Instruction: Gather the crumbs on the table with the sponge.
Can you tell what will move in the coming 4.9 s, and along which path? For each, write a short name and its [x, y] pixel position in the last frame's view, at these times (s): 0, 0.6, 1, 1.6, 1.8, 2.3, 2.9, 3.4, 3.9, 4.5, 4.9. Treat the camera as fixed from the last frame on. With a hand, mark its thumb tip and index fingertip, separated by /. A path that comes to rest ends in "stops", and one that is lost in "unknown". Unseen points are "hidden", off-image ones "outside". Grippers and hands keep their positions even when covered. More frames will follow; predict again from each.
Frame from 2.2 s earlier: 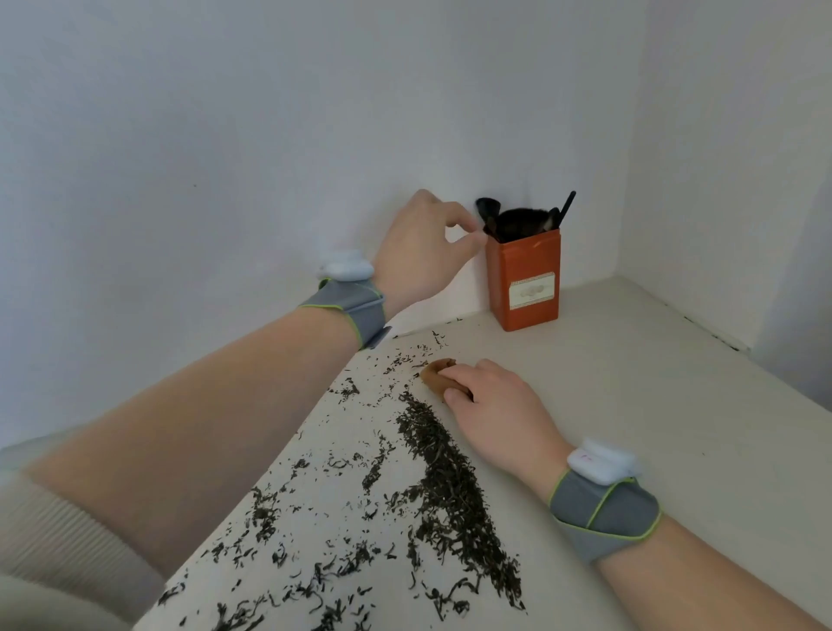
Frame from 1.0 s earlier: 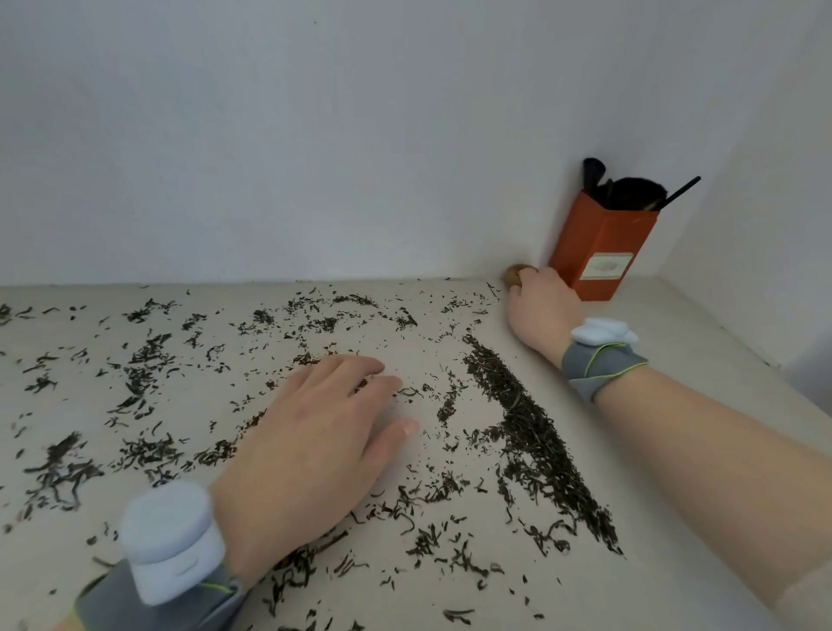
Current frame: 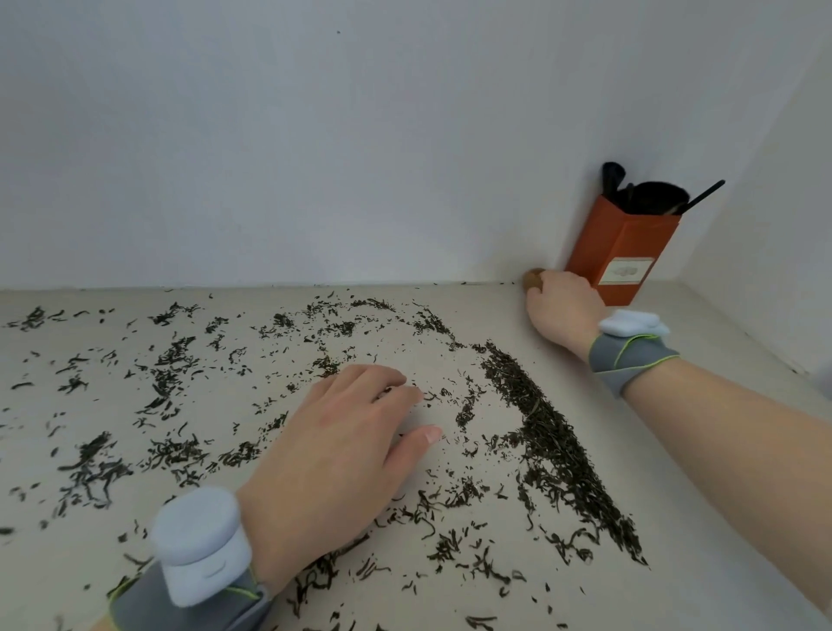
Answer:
brown sponge cloth: [533, 280] [402, 284] [475, 280] [343, 292] [407, 273] [406, 297] [564, 308] [448, 322] [541, 317] [483, 350] [544, 332]
pile of dark tea leaf crumbs: [553, 442] [562, 459] [549, 437] [524, 483] [556, 447] [565, 477] [559, 444] [569, 470] [563, 455] [562, 481] [564, 455]
left hand: [436, 422]/[427, 386] [432, 419]/[424, 387] [431, 415]/[422, 388] [429, 419]/[419, 397] [429, 419]/[420, 397] [431, 421]/[423, 396] [431, 423]/[424, 397] [433, 426]/[424, 398] [437, 433]/[428, 403] stops
right hand: [536, 284]/[536, 296] [416, 291]/[412, 302] [477, 284]/[477, 293] [357, 298]/[356, 315] [420, 280]/[410, 290] [409, 304]/[414, 316] [567, 313]/[557, 312] [450, 331]/[454, 343] [551, 325]/[533, 314] [490, 363]/[484, 375] [556, 339]/[534, 324]

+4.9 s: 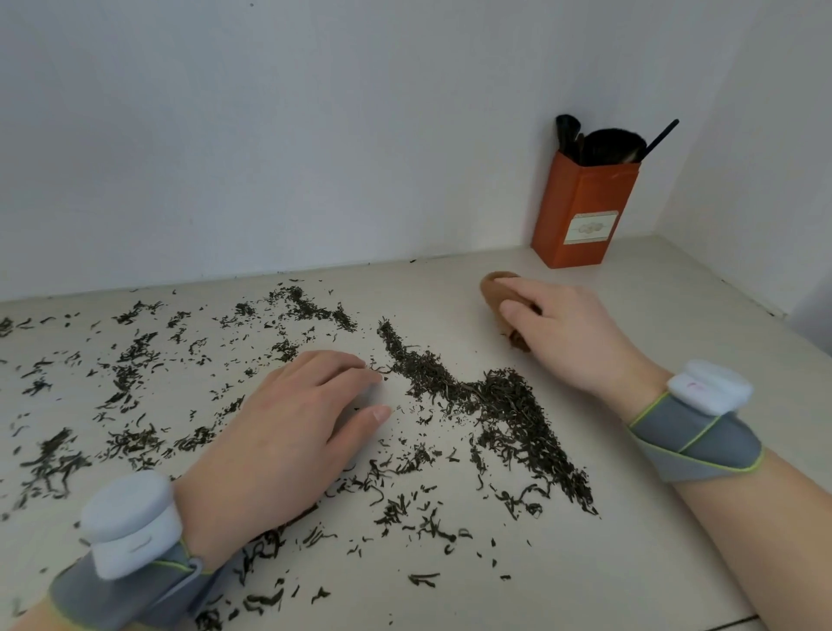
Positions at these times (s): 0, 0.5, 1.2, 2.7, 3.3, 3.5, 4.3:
brown sponge cloth: [501, 295] [445, 326] [516, 328] [533, 336] [448, 384] [471, 368] [452, 409]
pile of dark tea leaf crumbs: [514, 414] [492, 427] [491, 433] [491, 433] [423, 431] [418, 423] [420, 445]
right hand: [511, 301]/[491, 289] [453, 337]/[431, 317] [525, 337]/[503, 315] [550, 341]/[526, 315] [458, 405]/[452, 407] [491, 385]/[472, 365] [461, 436]/[458, 438]

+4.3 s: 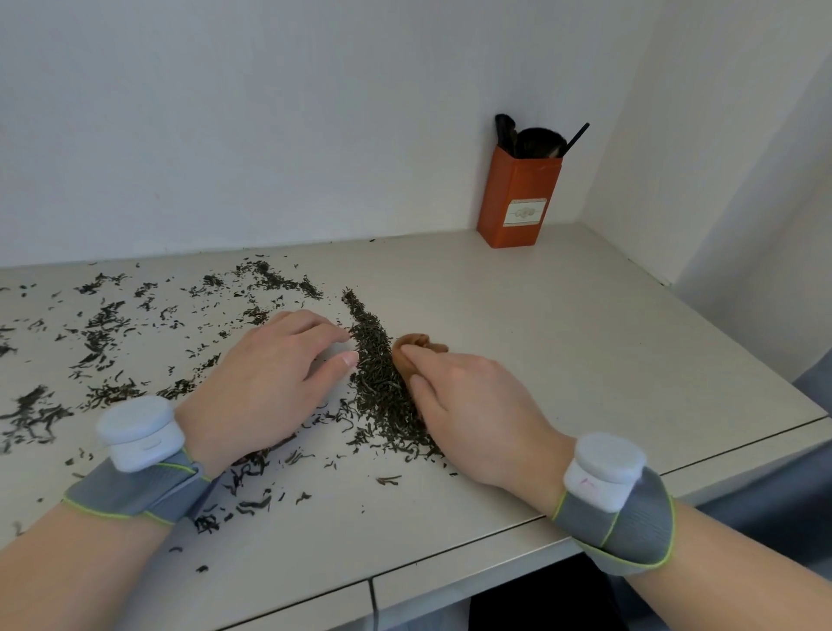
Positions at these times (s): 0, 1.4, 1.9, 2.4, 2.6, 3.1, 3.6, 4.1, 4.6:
brown sponge cloth: [410, 351] [391, 374] [454, 399] [351, 387] [394, 358] [394, 330] [371, 321] [397, 292] [341, 306]
pile of dark tea leaf crumbs: [383, 388] [360, 389] [360, 386] [325, 395] [331, 388] [333, 387] [323, 390] [323, 390] [316, 387]
left hand: [351, 349]/[349, 334] [347, 346]/[343, 333] [345, 345]/[343, 327] [318, 322]/[313, 314] [316, 319]/[313, 313] [313, 318]/[309, 310] [304, 316]/[302, 306] [290, 314]/[284, 302] [274, 309]/[270, 301]
right hand: [418, 371]/[415, 376] [406, 380]/[399, 381] [447, 422]/[447, 394] [344, 413]/[350, 404] [400, 361]/[397, 350] [387, 349]/[393, 340] [375, 327]/[372, 323] [394, 305]/[401, 308] [345, 313]/[343, 309]

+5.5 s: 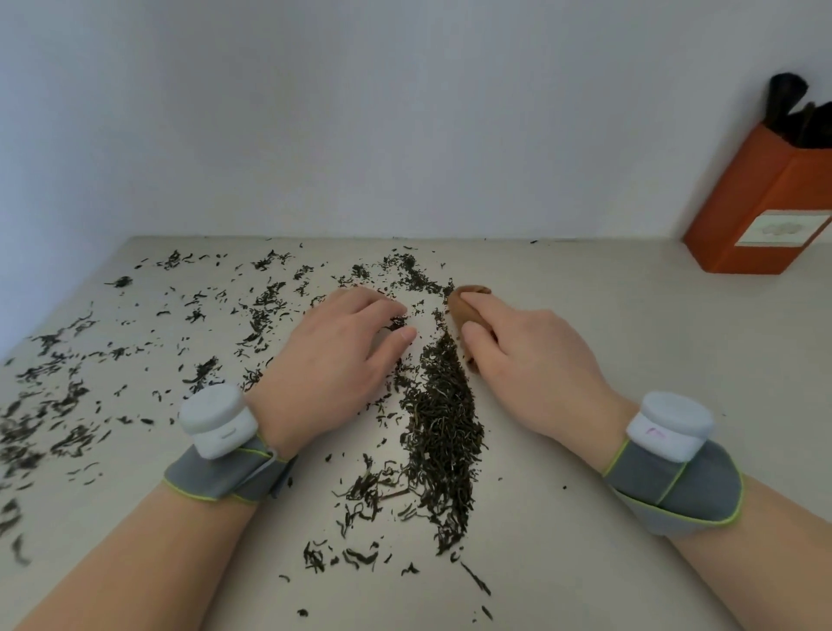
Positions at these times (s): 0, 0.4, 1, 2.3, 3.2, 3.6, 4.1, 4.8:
brown sponge cloth: [465, 311] [481, 286] [574, 267] [498, 248] [520, 270] [413, 280] [523, 294] [453, 312]
left hand: [410, 324]/[404, 307] [417, 331]/[412, 312] [377, 348]/[382, 322] [373, 364]/[387, 328] [372, 357]/[382, 329] [365, 350]/[372, 326] stops
right hand: [473, 316]/[463, 302] [485, 306]/[481, 292] [580, 266]/[569, 268] [490, 246]/[499, 255] [517, 273]/[525, 280] [414, 286]/[419, 293] [529, 293]/[525, 303] [463, 302]/[454, 297]

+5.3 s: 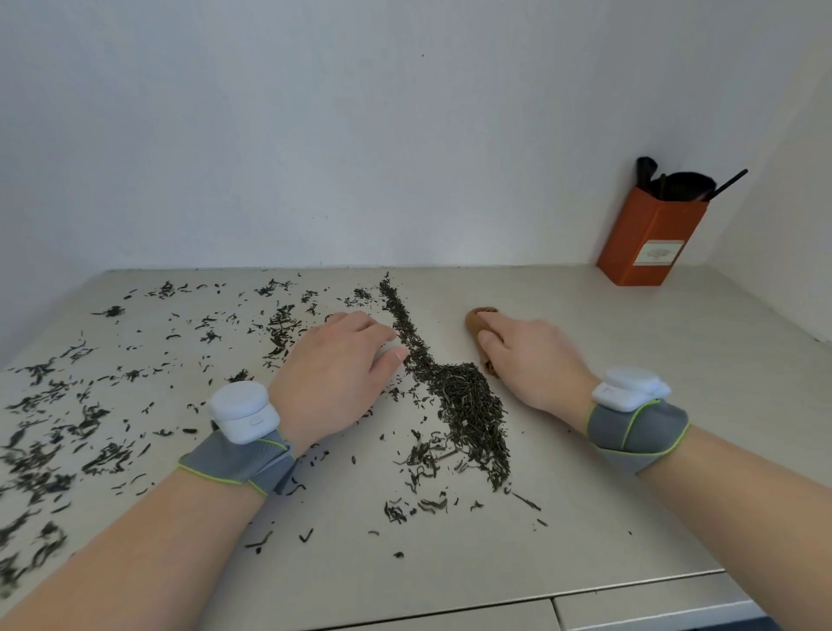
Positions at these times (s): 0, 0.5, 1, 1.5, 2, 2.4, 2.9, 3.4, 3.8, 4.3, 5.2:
brown sponge cloth: [480, 327] [465, 332] [475, 340] [487, 355] [494, 388] [507, 384] [564, 396] [529, 403] [671, 470] [449, 451] [408, 439]
pile of dark tea leaf crumbs: [468, 403] [459, 408] [461, 408] [453, 420] [448, 428] [429, 427] [429, 427] [429, 427] [429, 427] [418, 423] [406, 410]
left hand: [399, 345]/[390, 334] [398, 345]/[390, 333] [410, 345]/[400, 331] [397, 442]/[383, 409] [395, 470]/[373, 440] [391, 468]/[373, 442] [387, 463]/[372, 444] [381, 468]/[364, 445] [374, 466]/[356, 445] [349, 453]/[340, 445] [335, 439]/[334, 435]
right hand: [482, 326]/[480, 330] [477, 323]/[459, 313] [479, 346]/[475, 342] [506, 348]/[490, 357] [497, 393]/[497, 407] [532, 380]/[524, 401] [570, 400]/[568, 401] [553, 410]/[543, 423] [683, 481]/[678, 484] [462, 492]/[456, 451] [404, 472]/[408, 448]

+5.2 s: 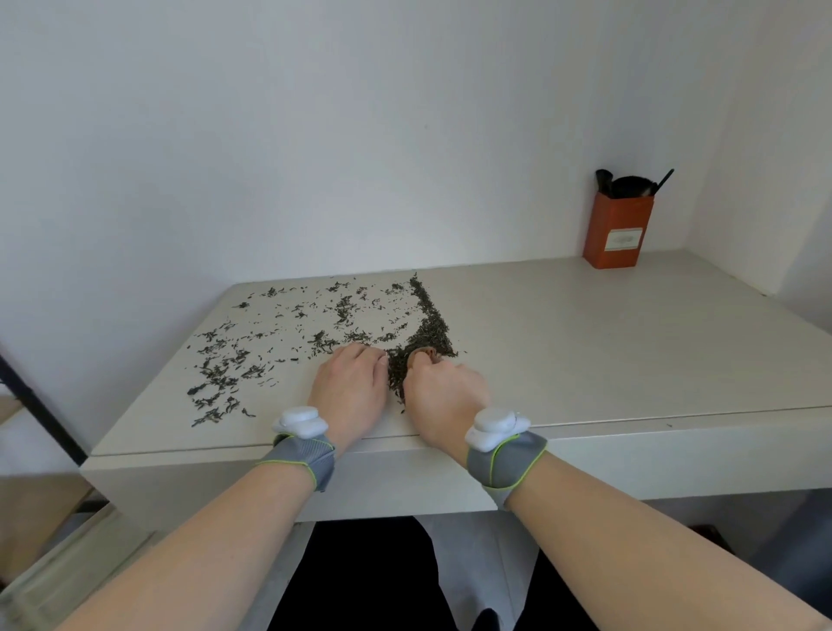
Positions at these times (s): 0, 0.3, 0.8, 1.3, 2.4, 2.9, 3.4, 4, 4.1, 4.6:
brown sponge cloth: [420, 356] [457, 351] [462, 337] [470, 330] [448, 333] [432, 333] [443, 298] [445, 292] [451, 287] [419, 291]
pile of dark tea leaf crumbs: [419, 341] [424, 345] [422, 347] [411, 348] [411, 348] [400, 359] stops
left hand: [378, 361]/[378, 365] [380, 365]/[381, 368] [384, 365]/[382, 367] [387, 355]/[383, 354] [386, 308]/[385, 306] stops
right hand: [417, 373]/[421, 365] [469, 345]/[466, 360] [463, 347]/[470, 330] [477, 323]/[476, 332] [449, 327]/[447, 329] [438, 321]/[433, 322] [441, 300]/[447, 305] [452, 283]/[447, 291] [456, 279]/[455, 288] [425, 293]/[423, 294]

